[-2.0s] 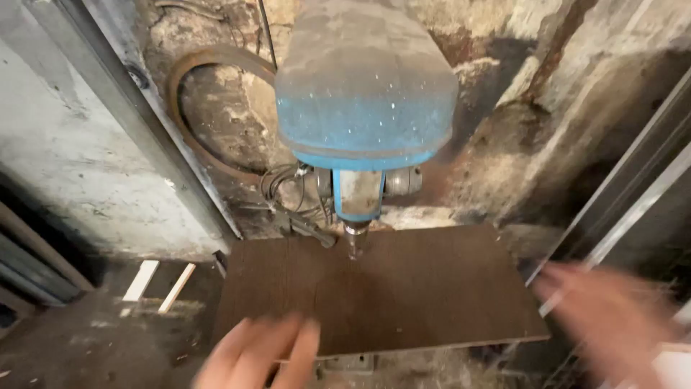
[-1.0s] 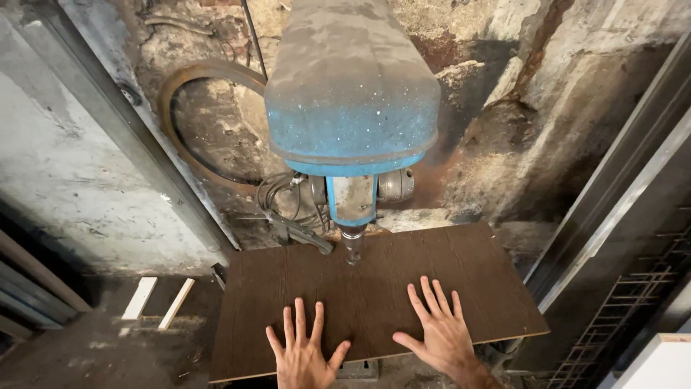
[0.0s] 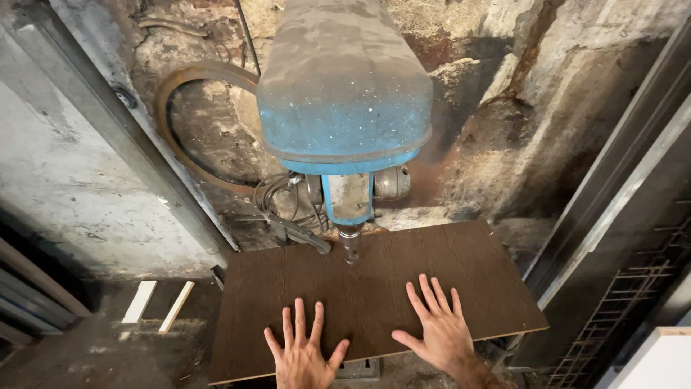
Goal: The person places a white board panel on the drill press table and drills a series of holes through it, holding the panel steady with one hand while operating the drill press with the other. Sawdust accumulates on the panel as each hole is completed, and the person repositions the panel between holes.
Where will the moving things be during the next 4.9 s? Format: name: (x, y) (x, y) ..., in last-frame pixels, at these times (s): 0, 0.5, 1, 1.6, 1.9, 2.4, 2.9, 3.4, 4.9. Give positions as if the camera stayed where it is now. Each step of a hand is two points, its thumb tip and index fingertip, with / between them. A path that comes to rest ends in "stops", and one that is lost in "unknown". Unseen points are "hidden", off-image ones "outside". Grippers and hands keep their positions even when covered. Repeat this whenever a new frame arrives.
left hand: (346, 341)/(317, 301) (347, 342)/(318, 301) (348, 343)/(318, 304) (342, 320)/(322, 289) (330, 298)/(319, 280) (325, 305)/(318, 287) (339, 322)/(323, 295) (352, 334)/(322, 299) (352, 338)/(321, 303)
right hand: (393, 335)/(410, 281) (395, 335)/(410, 281) (395, 335)/(411, 281) (403, 320)/(416, 276) (412, 306)/(413, 286) (409, 311)/(414, 282) (398, 329)/(416, 281) stops

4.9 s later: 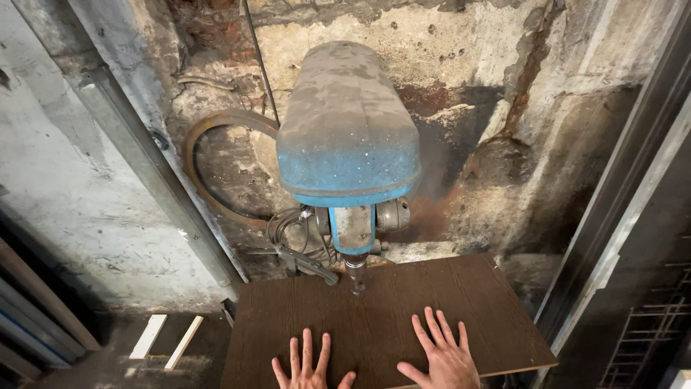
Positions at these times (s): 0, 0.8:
left hand: (353, 372)/(325, 335) outside
right hand: (399, 365)/(417, 318) outside

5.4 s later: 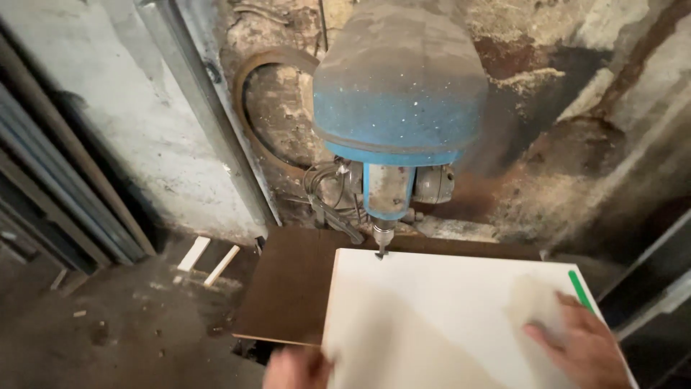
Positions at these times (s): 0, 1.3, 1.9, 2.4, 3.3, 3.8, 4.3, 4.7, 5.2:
white board panel with green tape: (464, 330) (461, 348) (441, 340) (448, 349) (433, 348) (437, 347) (439, 348) (436, 344) (438, 342)
right hand: (534, 324)/(569, 290) (467, 291)/(501, 272) (441, 141)/(440, 136) (443, 139)/(448, 127) (457, 123)/(473, 119) (448, 127)/(461, 119) unknown

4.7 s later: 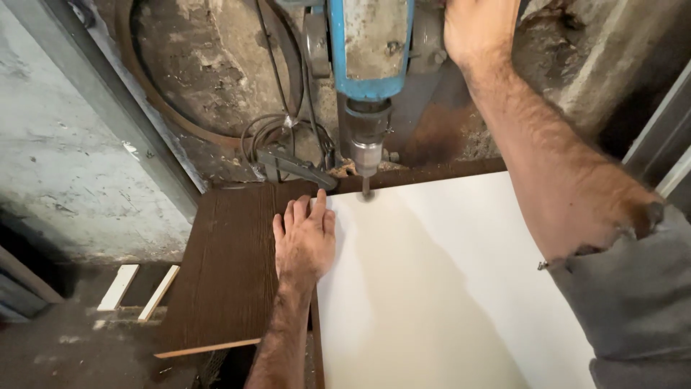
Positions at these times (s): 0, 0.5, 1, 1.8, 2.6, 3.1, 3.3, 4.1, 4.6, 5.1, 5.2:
white board panel with green tape: (459, 286) (461, 284) (461, 287) (468, 281) (476, 269) (482, 284) (481, 286) stops

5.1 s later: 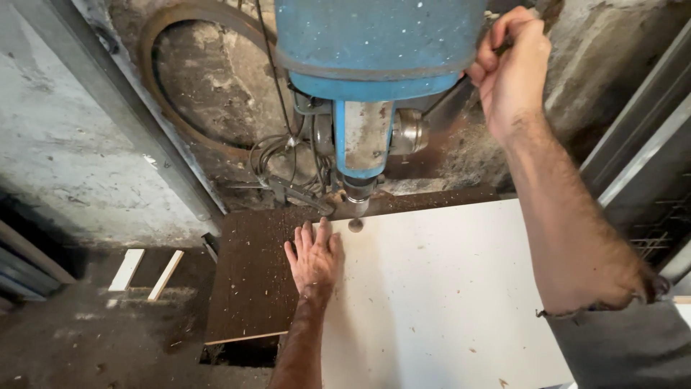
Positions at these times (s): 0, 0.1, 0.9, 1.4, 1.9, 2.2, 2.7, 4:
metal drill press feed lever: (464, 80) (466, 78) (468, 84) (467, 89) (467, 93) (468, 94) (469, 104) (473, 114)
right hand: (532, 13)/(503, 43) (530, 13)/(503, 41) (527, 29)/(505, 48) (526, 37)/(505, 55) (525, 46)/(505, 62) (530, 51)/(506, 67) (526, 70)/(503, 82) (524, 93)/(508, 108)

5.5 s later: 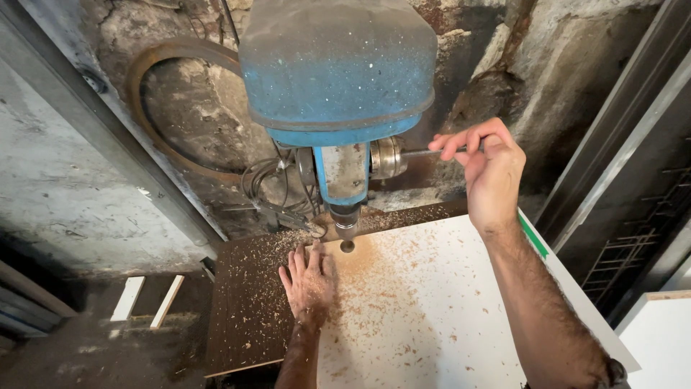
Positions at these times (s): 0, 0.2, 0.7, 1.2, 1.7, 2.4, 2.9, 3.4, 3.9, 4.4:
right hand: (492, 137)/(472, 149) (493, 140)/(472, 152) (495, 144)/(472, 155) (495, 146)/(471, 157) (499, 145)/(473, 158) (497, 151)/(472, 164) stops

